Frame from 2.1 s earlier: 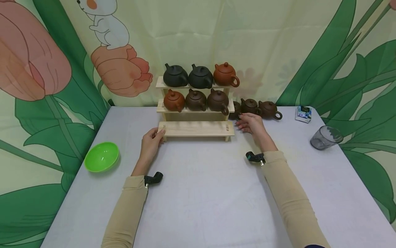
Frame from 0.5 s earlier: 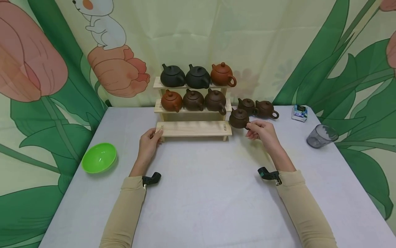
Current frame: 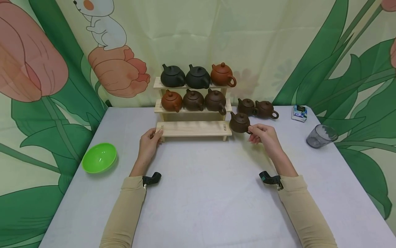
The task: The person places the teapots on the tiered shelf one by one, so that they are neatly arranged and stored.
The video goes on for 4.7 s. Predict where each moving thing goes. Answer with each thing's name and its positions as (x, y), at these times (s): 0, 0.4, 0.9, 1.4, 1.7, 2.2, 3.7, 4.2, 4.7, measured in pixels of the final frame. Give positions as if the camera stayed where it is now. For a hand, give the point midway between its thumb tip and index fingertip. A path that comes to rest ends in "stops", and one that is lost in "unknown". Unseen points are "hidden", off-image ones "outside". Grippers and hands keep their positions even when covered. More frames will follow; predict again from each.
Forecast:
dark brown clay teapot: (239, 123) (239, 125) (238, 126) (236, 125) (228, 126) (205, 127) (175, 125) stops
right hand: (251, 129) (252, 130) (250, 132) (249, 132) (241, 133) (219, 134) (183, 135) (190, 134) (205, 132)

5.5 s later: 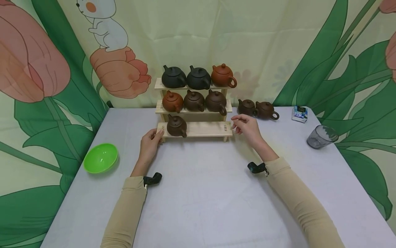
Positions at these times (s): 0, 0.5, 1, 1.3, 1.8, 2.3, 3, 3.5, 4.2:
dark brown clay teapot: (246, 107) (246, 107) (246, 107) (246, 107) (247, 109) (247, 112) (241, 115) (240, 118) (235, 125)
right hand: (235, 120) (249, 111) (256, 111) (258, 113) (251, 118) (251, 120) (253, 122) (253, 122) (250, 125)

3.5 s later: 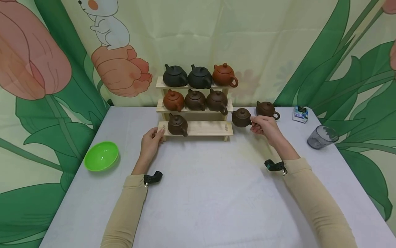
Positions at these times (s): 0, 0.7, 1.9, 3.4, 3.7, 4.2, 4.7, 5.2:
dark brown clay teapot: (241, 118) (236, 124) (205, 128) (198, 124) stops
right hand: (254, 121) (251, 125) (219, 131) (206, 133) (206, 133) (208, 132) (219, 130) (233, 125)

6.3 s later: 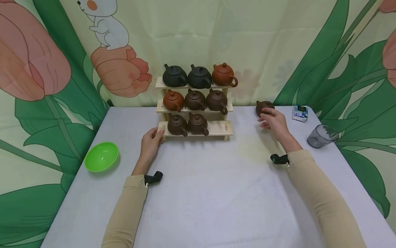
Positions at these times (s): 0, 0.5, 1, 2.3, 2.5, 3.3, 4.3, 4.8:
round reddish-brown clay teapot: (265, 108) (265, 108) (265, 109) (264, 113) (262, 113) (253, 113) (243, 121) (233, 125)
right hand: (265, 111) (278, 108) (273, 115) (268, 119) (267, 120) (263, 122) (259, 127) (249, 130)

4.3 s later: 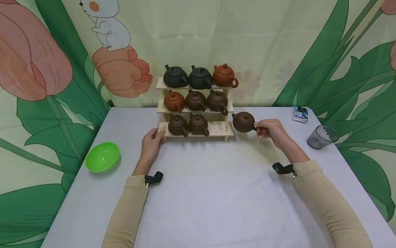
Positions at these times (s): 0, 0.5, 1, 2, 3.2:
round reddish-brown clay teapot: (244, 122) (234, 126) (223, 127) (218, 124) (219, 124)
right hand: (259, 128) (249, 131) (238, 132) (230, 131) (239, 129)

